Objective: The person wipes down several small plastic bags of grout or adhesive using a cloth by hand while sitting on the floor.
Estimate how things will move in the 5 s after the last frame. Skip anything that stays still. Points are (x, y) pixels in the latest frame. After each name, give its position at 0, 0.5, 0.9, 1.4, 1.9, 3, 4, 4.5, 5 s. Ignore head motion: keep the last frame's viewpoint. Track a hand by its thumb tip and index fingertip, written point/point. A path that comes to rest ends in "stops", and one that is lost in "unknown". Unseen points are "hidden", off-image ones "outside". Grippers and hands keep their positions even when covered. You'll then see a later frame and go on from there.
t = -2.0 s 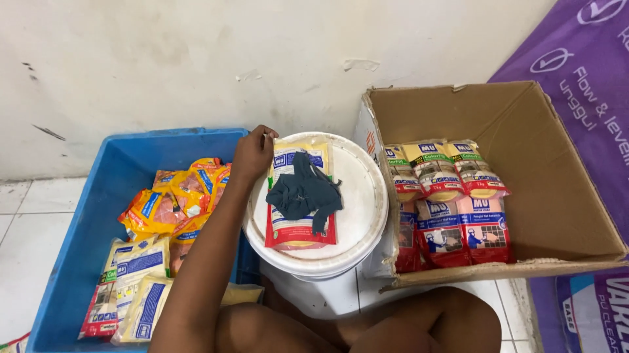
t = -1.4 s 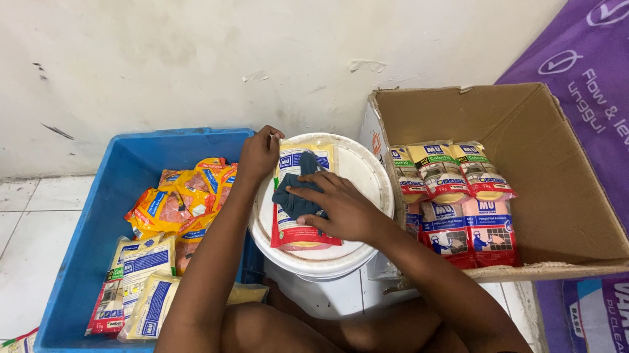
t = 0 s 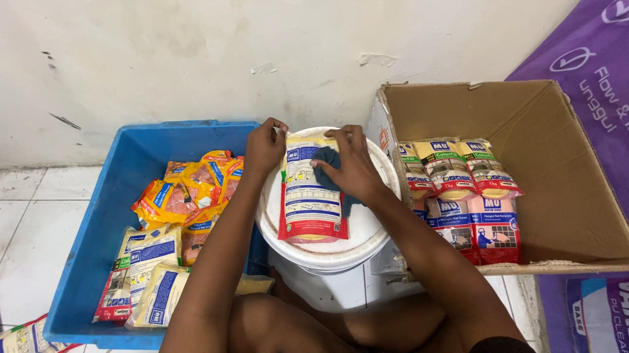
dark teal cloth: (332, 174) (310, 184) (318, 155) (319, 154) (320, 156) (305, 219) (328, 209) (326, 199) (327, 197)
left hand: (286, 131)/(287, 131) (279, 131)/(277, 135) (276, 131)/(277, 134) (277, 131)/(278, 134) (278, 131)/(279, 134) (277, 133)/(280, 134) (277, 134)/(275, 132) (282, 180)/(274, 177) (285, 180)/(282, 184)
right hand: (313, 165)/(323, 136) (288, 194)/(286, 189) (292, 162)/(292, 164) (294, 155)/(292, 154) (297, 162)/(295, 158) (290, 237)/(278, 230) (336, 239)/(314, 204) (320, 244)/(322, 192) (320, 248)/(327, 193)

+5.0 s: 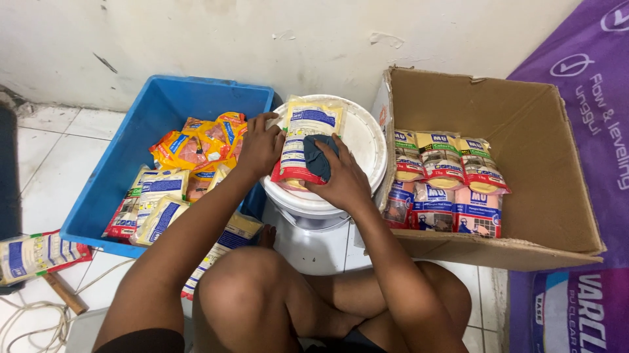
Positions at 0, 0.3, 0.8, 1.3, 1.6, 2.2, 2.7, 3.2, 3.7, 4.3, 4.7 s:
dark teal cloth: (320, 157) (323, 153) (322, 150) (324, 150) (318, 158) (323, 120) (324, 118) (332, 135) (315, 142) (316, 140) (301, 158)
left hand: (284, 131)/(281, 138) (284, 138)/(279, 137) (291, 125)/(281, 133) (285, 119)/(282, 126) (285, 124)/(281, 130) (285, 124)/(281, 132) (289, 128)/(285, 134) (293, 131)/(289, 135) (293, 127)/(288, 135) (293, 126)/(288, 135) (292, 123)/(290, 120)
right hand: (302, 185)/(317, 142) (307, 183)/(318, 141) (307, 181)/(319, 138) (309, 180)/(320, 136) (304, 191)/(309, 146) (314, 126)/(313, 104) (328, 146)/(317, 117) (329, 155)/(326, 127) (324, 156)/(315, 140) (320, 152)/(308, 136) (311, 188)/(296, 160)

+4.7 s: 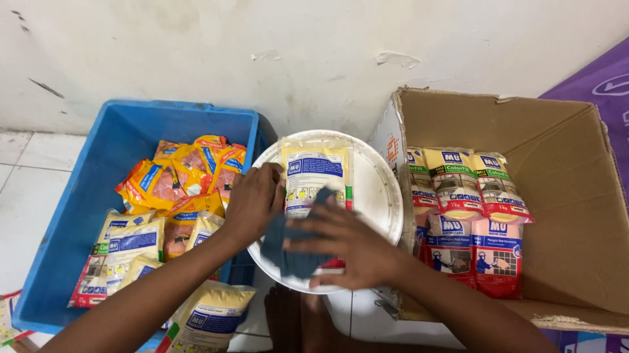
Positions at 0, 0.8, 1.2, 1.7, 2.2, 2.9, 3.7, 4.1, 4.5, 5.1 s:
dark teal cloth: (298, 240) (303, 219) (318, 180) (322, 184) (328, 191) (332, 192) (338, 196) (336, 195) (333, 195) (341, 200)
white lidded bucket: (325, 211) (325, 211) (325, 211) (325, 211) (325, 211) (320, 209) (319, 214) (313, 204) (313, 209) (314, 201)
left hand: (283, 181)/(281, 173) (278, 182)/(283, 175) (278, 180)/(281, 174) (273, 183)/(275, 174) (266, 180)/(256, 161) (266, 182)/(252, 176) (231, 195)/(244, 195) (248, 224)/(240, 195) (248, 207)/(239, 195) (233, 203)/(229, 197)
right hand: (312, 284)/(291, 244) (312, 242)/(298, 217) (324, 202)/(312, 175) (327, 205)/(316, 177) (331, 210)/(321, 180) (339, 214)/(329, 184) (343, 216)/(331, 186) (341, 215)/(331, 186) (342, 218)/(331, 189) (348, 223)/(338, 192)

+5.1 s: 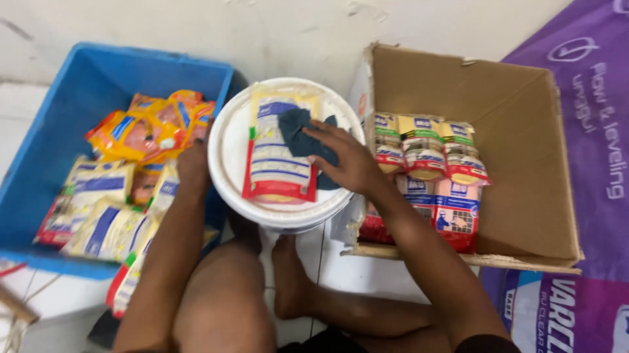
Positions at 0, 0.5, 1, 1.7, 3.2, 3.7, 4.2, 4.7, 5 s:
dark teal cloth: (306, 137) (277, 170) (281, 110) (271, 149) (341, 131) (362, 111) (367, 112) (372, 105) (292, 158)
cream and red MU ColorFill grout bag: (283, 147) (284, 146) (286, 151) (284, 149) (283, 136) (298, 125) (327, 140) (298, 142) (296, 149)
left hand: (208, 151)/(205, 148) (217, 133)/(215, 126) (248, 102)/(249, 91) (252, 89)/(255, 94) (257, 117)/(257, 144) (296, 105)/(292, 128) (301, 119)/(302, 131) (266, 132)/(264, 144) (260, 138)/(259, 134)
right hand: (312, 159)/(304, 130) (284, 198)/(269, 180) (276, 131)/(262, 124) (264, 181)/(248, 167) (356, 120)/(333, 109) (385, 104)/(363, 90) (387, 95)/(367, 106) (396, 79)/(373, 81) (293, 190)/(275, 169)

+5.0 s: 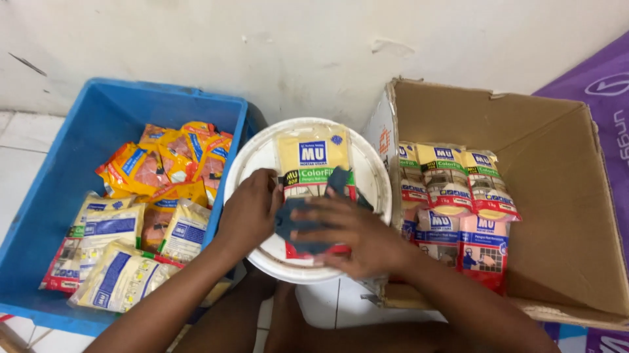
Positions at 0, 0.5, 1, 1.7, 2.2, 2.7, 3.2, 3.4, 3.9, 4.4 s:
dark teal cloth: (316, 216) (324, 178) (327, 181) (330, 184) (326, 194) (336, 198) (343, 183) (342, 184) (353, 180) (357, 177)
right hand: (319, 255)/(297, 227) (317, 211)/(302, 180) (320, 208)/(312, 174) (321, 217)/(309, 185) (321, 234)/(305, 202) (333, 218)/(319, 197) (333, 196)/(329, 167) (329, 209)/(324, 171) (338, 193)/(333, 162) (340, 187)/(340, 163)

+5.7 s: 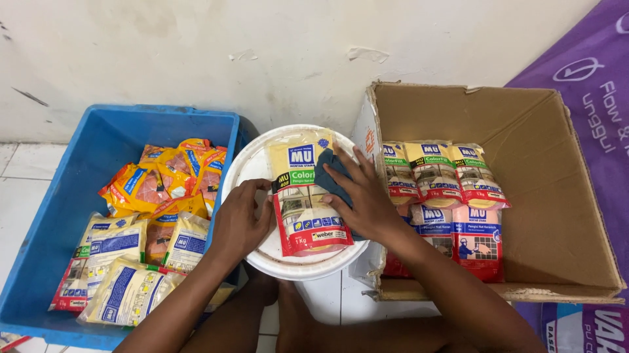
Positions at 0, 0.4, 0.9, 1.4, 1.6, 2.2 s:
dark teal cloth: (337, 183) (325, 189) (329, 201) (343, 199) (340, 199) (318, 193)
right hand: (322, 198)/(320, 172) (317, 210)/(313, 196) (324, 218)/(325, 211) (331, 200)/(332, 201) (327, 208)/(331, 206) (317, 266)/(296, 215)

